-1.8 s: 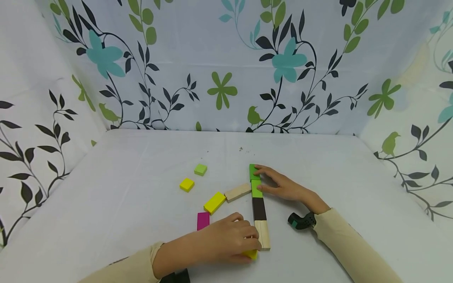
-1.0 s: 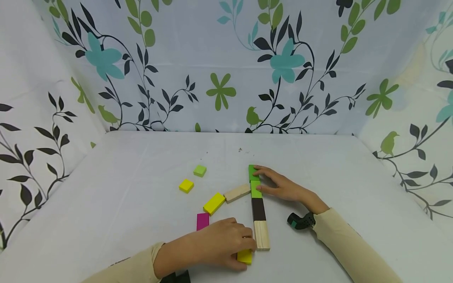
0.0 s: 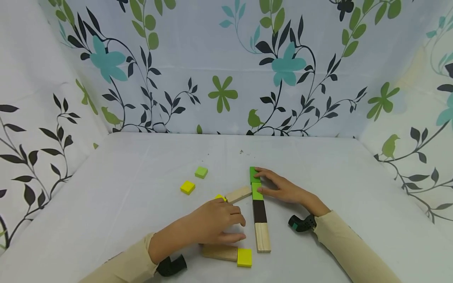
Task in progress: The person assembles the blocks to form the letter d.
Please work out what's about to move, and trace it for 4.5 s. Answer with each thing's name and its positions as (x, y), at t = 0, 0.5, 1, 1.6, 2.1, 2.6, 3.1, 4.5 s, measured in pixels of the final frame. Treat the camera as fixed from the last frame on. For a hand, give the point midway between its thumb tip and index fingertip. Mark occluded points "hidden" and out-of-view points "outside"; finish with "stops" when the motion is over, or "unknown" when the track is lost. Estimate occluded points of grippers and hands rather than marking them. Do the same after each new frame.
small yellow square block: (188, 188) (188, 188) (188, 188) (188, 187) (191, 188) (203, 189) (220, 201) (258, 254)
left hand: (239, 231) (221, 207) (200, 194) (188, 191) (190, 190) (202, 192) (219, 204) (259, 255)

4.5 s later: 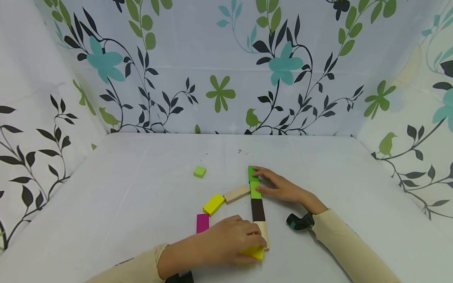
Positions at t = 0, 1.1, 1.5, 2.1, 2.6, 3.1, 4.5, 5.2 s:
small light green square block: (200, 171) (200, 171) (200, 171) (200, 171) (200, 171) (200, 171) (211, 175) (234, 191)
left hand: (257, 254) (258, 261) (256, 263) (245, 235) (224, 194) (207, 175) (211, 177) (233, 193)

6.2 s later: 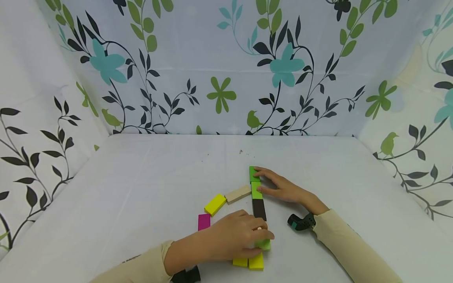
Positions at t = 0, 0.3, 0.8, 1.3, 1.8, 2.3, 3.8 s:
small light green square block: (263, 244) (267, 256) (272, 264) (270, 264) (265, 259) stops
long plain wooden block: (208, 250) (208, 250) (208, 250) (208, 250) (216, 252) (220, 253) (212, 252)
left hand: (263, 244) (266, 256) (270, 264) (269, 264) (261, 255) (228, 255) (201, 230)

